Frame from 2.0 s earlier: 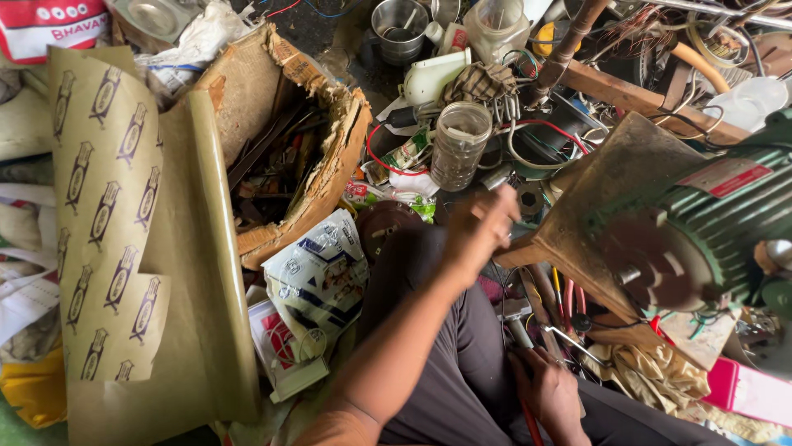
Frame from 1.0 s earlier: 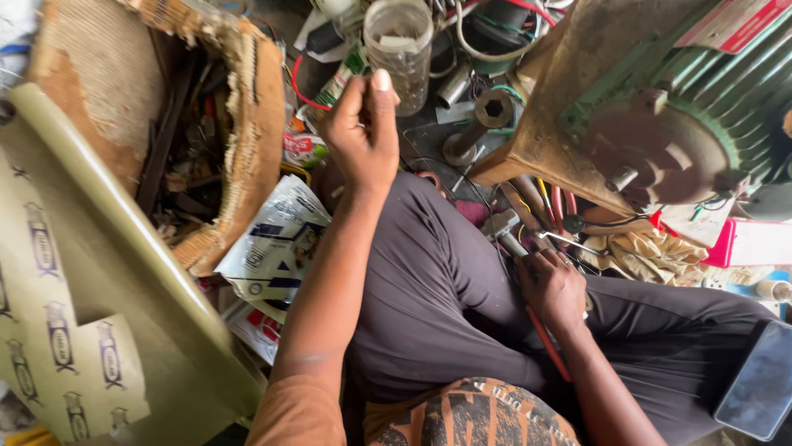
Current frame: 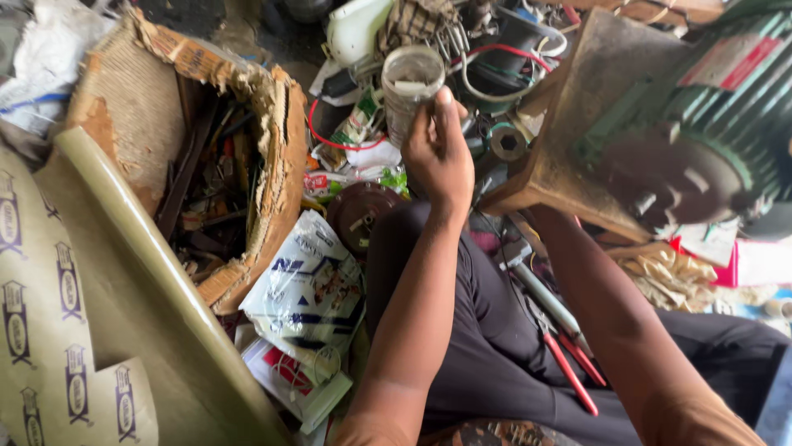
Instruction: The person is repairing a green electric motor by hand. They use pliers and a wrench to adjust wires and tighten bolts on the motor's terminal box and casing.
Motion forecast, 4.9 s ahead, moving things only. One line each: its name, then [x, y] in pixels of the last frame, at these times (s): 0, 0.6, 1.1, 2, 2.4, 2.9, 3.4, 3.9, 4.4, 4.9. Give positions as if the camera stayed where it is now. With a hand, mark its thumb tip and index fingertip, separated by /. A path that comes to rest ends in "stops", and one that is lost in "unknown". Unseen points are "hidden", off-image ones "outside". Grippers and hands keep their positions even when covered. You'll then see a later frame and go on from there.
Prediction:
green electric pump motor: [699, 130] [699, 130] [699, 130] [700, 80] [662, 95] [658, 111] [643, 104] [634, 104] [625, 101] [623, 104]
left hand: [442, 98]/[458, 111] [572, 121]/[561, 129] [652, 159]/[636, 68] outside outside outside outside outside outside outside
right hand: [506, 162]/[508, 148] [505, 153]/[506, 139] [538, 229]/[531, 211] [685, 264]/[690, 246] [756, 242]/[783, 215] [704, 284]/[725, 293] [691, 264]/[705, 278] [685, 263]/[703, 258] [661, 248]/[652, 251] [659, 245]/[655, 249]

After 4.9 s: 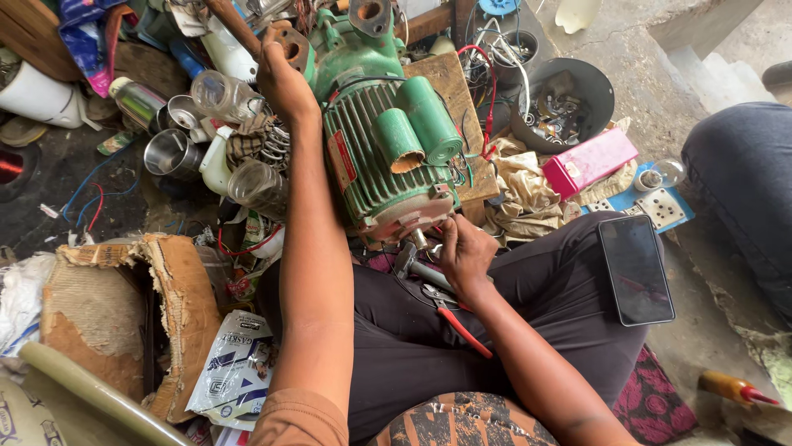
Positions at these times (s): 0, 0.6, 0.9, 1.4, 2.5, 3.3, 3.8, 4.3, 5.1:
black cylindrical capacitor: hidden hidden [493, 206] [555, 114] [377, 103] [371, 113] hidden hidden [407, 173]
left hand: [270, 48]/[282, 25] [269, 46]/[280, 22] [270, 49]/[272, 25] [275, 55]/[286, 38] [409, 169]/[357, 135] [408, 167]/[359, 136] [414, 175]/[359, 136] [404, 177]/[359, 116] [394, 154]/[381, 126]
right hand: [445, 222]/[450, 224] [452, 224]/[454, 228] [490, 205]/[504, 186] [543, 140]/[561, 123] [366, 74]/[371, 73] [356, 96]/[359, 94] [366, 117]/[368, 113] [401, 126]/[388, 89] [416, 191]/[420, 161]

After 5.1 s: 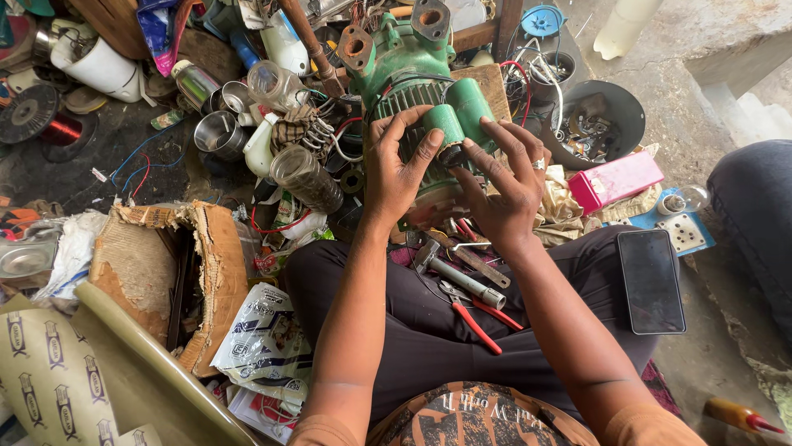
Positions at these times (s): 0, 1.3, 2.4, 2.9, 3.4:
left hand: [442, 137]/[431, 113] [405, 156]/[397, 129] [402, 158]/[409, 143] [287, 181]/[311, 169] [248, 197]/[264, 193]
right hand: [455, 174]/[465, 144] [488, 208]/[478, 224] [490, 212]/[477, 223] [489, 214]/[489, 224] [499, 214]/[490, 221]

